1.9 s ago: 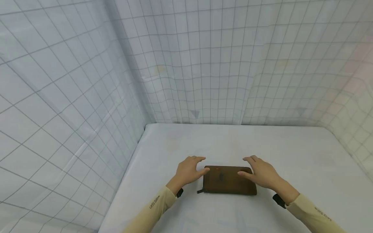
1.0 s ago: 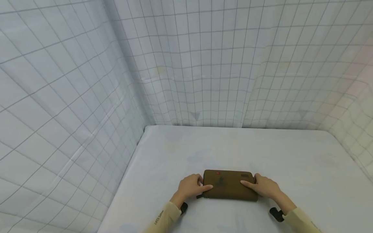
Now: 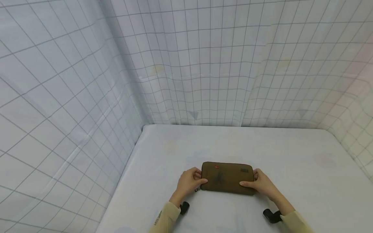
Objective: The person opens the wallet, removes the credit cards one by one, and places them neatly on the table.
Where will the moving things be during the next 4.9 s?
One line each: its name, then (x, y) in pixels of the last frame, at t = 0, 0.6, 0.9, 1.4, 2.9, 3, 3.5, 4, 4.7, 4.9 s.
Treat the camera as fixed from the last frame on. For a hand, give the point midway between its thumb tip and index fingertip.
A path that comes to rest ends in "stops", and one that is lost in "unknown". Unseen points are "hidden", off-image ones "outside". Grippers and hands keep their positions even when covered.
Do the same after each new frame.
left hand: (199, 178) (198, 172) (197, 177) (195, 180) (195, 182) (195, 183) (195, 184) (194, 184) (192, 181) (193, 181)

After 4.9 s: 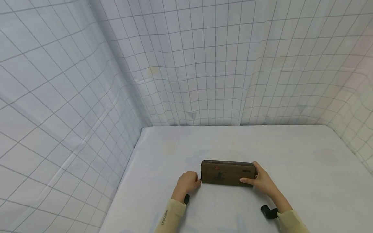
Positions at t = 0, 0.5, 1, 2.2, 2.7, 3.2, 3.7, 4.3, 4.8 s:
left hand: (192, 182) (193, 183) (193, 181) (192, 174) (192, 171) (194, 167) (197, 167) (200, 167) (204, 167)

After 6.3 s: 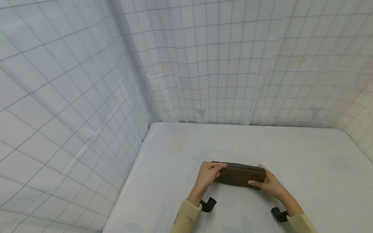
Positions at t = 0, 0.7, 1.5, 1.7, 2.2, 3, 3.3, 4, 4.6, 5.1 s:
left hand: (219, 167) (235, 169) (239, 170) (237, 171) (236, 175) (211, 163) (217, 172) (216, 176) stops
right hand: (244, 175) (245, 179) (245, 178) (245, 178) (245, 179) (245, 178) (245, 178) (245, 176) (232, 172) (239, 166)

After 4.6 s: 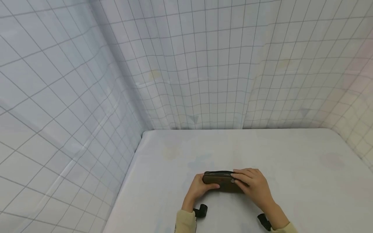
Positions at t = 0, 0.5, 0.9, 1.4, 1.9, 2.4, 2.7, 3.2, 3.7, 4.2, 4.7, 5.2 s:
right hand: (226, 178) (234, 172) (239, 174) (247, 174) (253, 175) (256, 178) (258, 181) (257, 184) (257, 188) (258, 193) (259, 196) (260, 197)

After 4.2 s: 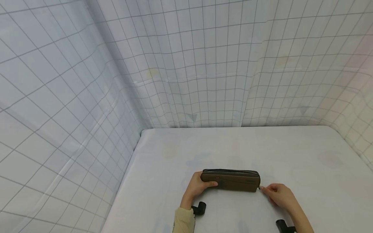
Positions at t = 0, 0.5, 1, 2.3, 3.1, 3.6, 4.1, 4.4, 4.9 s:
left hand: (210, 181) (210, 180) (211, 180) (210, 181) (210, 175) (205, 167) stops
right hand: (256, 191) (257, 194) (258, 195) (242, 172) stops

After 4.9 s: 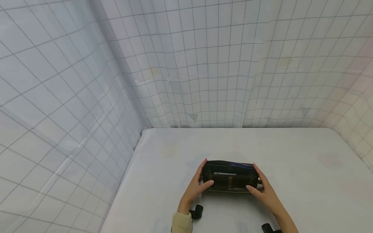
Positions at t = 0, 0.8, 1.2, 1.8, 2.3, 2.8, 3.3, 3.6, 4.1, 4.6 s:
right hand: (244, 174) (245, 174) (245, 175) (245, 177) (233, 166) (227, 171) (224, 165) (222, 164) stops

